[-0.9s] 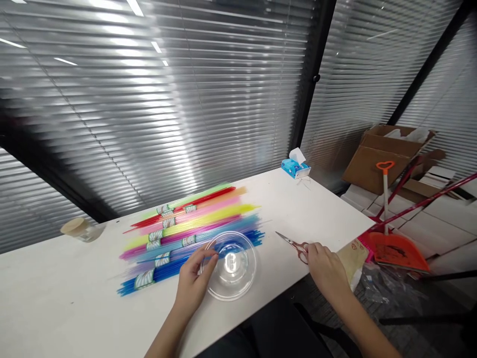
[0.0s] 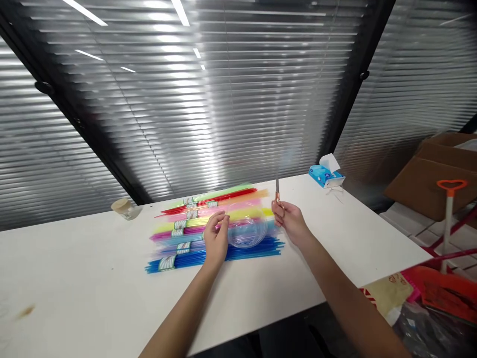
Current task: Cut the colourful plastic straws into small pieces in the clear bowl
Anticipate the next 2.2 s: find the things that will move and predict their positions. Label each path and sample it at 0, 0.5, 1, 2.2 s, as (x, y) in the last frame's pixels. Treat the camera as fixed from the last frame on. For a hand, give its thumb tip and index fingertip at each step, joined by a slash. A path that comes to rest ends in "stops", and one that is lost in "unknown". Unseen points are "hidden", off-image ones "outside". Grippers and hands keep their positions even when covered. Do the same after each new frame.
clear plastic bowl: (247, 228) (247, 235) (239, 230) (240, 236)
small rose-gold scissors: (278, 198) (262, 210) (261, 223) (257, 226)
thin translucent straw: (226, 232) (228, 223) (221, 222) (231, 229)
left hand: (228, 217)/(229, 220) (227, 230)/(229, 232) (221, 228)/(222, 227) (229, 233)/(230, 238)
right hand: (271, 204)/(274, 211) (259, 218)/(270, 221) (260, 231)/(273, 230) (257, 238)/(273, 234)

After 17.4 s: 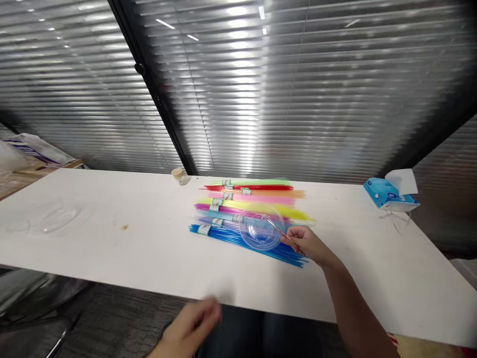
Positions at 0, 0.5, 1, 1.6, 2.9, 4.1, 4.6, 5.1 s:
left hand: (222, 289)/(221, 303) (250, 219)/(248, 220) (253, 227)/(252, 230) stops

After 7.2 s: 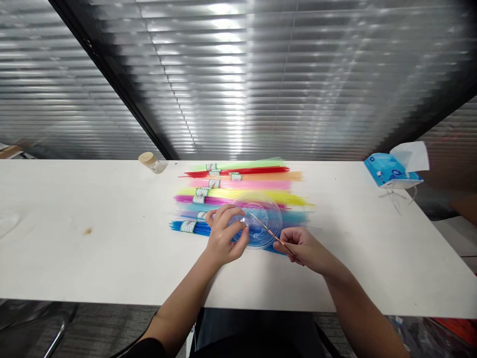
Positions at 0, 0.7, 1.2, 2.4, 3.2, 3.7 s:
small rose-gold scissors: (274, 237) (274, 237) (273, 236) (271, 239) (276, 242) (308, 215)
right hand: (270, 243)/(290, 251) (271, 244)/(290, 253) (270, 243)/(289, 252) (270, 246)/(289, 255) (272, 248)/(289, 255) (303, 226)/(310, 238)

